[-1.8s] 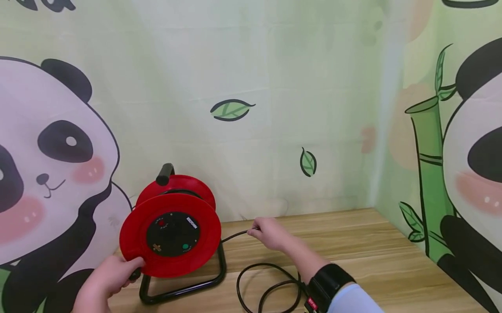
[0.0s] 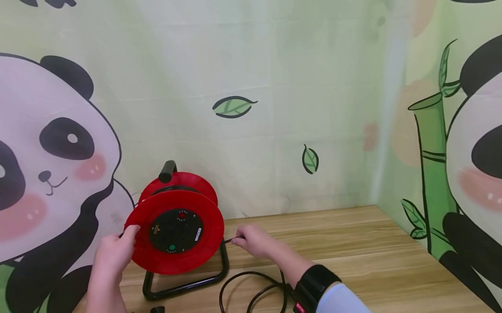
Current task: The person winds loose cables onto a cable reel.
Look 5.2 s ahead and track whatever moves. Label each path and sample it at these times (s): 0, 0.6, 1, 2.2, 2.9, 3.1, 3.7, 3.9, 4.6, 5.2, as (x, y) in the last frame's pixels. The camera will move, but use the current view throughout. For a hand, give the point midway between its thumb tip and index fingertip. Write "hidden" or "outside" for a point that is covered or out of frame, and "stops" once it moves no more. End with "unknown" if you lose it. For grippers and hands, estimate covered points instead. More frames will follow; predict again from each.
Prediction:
black power cable with plug: (260, 275) (277, 268) (294, 256) (324, 245) (315, 244) (312, 243) (299, 245) (293, 247) (285, 249) (279, 252)
left hand: (143, 221) (142, 224) (143, 230) (143, 238) (142, 228) (142, 222) (148, 209) (154, 209) (166, 207) (174, 205)
right hand: (235, 237) (259, 233) (275, 231) (303, 224) (294, 223) (291, 224) (277, 226) (273, 229) (264, 231) (260, 234)

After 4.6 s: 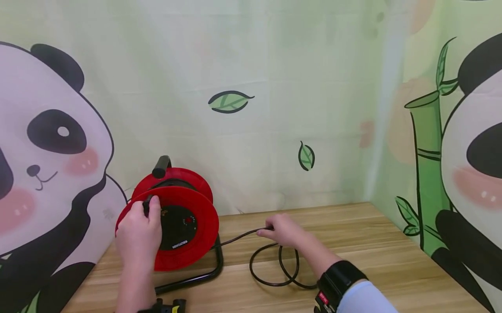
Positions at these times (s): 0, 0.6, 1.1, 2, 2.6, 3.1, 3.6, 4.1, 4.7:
black power cable with plug: (280, 246) (274, 249) (265, 252) (250, 263) (248, 268) (258, 263) (275, 256) (319, 248) (333, 224)
left hand: (160, 204) (168, 202) (184, 203) (208, 213) (216, 226) (219, 228) stops
right hand: (260, 228) (255, 231) (247, 234) (230, 241) (220, 244) (234, 244) (258, 238) (293, 218) (312, 214)

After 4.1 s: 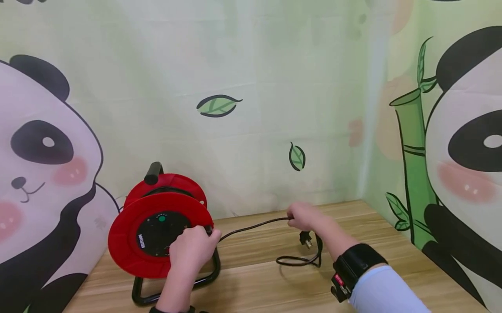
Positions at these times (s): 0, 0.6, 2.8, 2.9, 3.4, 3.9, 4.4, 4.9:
black power cable with plug: (312, 248) (325, 223) (286, 246) (286, 246) (276, 250) (270, 255) (260, 260) (256, 262)
left hand: (211, 234) (211, 235) (191, 262) (190, 262) (178, 269) unknown
right hand: (285, 218) (304, 214) (264, 216) (263, 217) (254, 222) (247, 227) (234, 235) (229, 236)

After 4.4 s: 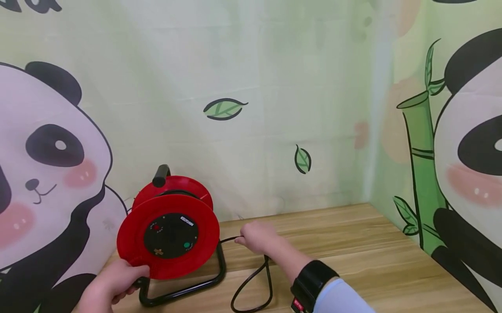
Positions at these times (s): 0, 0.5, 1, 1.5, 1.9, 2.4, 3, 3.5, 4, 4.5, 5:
black power cable with plug: (265, 263) (261, 264) (271, 264) (283, 241) (281, 236) (296, 209) (307, 202) (309, 202) (304, 205) (295, 207) (284, 210)
left hand: (156, 264) (152, 260) (152, 257) (153, 259) (154, 259) (153, 259) (153, 260) (152, 261) (144, 259) (137, 246) (136, 224)
right hand: (240, 237) (235, 238) (249, 239) (275, 223) (277, 220) (300, 208) (308, 202) (305, 203) (301, 205) (294, 208) (282, 212)

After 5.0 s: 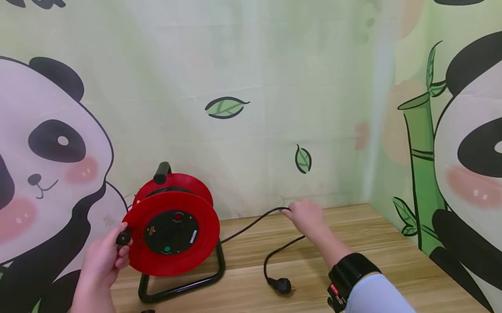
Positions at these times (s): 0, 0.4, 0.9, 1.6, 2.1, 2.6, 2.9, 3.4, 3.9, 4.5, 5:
black power cable with plug: (284, 209) (276, 211) (264, 218) (251, 249) (257, 253) (278, 252) (291, 231) (290, 213) (292, 215) (284, 219) (275, 218)
left hand: (137, 221) (143, 212) (160, 201) (195, 201) (196, 201) (196, 202) (195, 202) (195, 202) (195, 202) (205, 207) (214, 221)
right hand: (282, 211) (274, 213) (260, 219) (243, 226) (244, 225) (255, 226) (269, 222) (290, 213) (317, 207) (306, 211) (290, 212)

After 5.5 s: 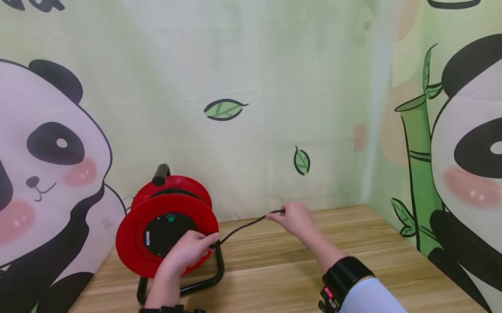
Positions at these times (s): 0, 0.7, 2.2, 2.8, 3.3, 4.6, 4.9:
black power cable with plug: (262, 218) (250, 225) (250, 230) (248, 236) (244, 235) (223, 246) (217, 252)
left hand: (214, 237) (210, 254) (169, 274) (157, 270) (150, 266) (135, 236) (135, 234)
right hand: (271, 214) (258, 221) (254, 228) (250, 233) (244, 232) (216, 245) (215, 250)

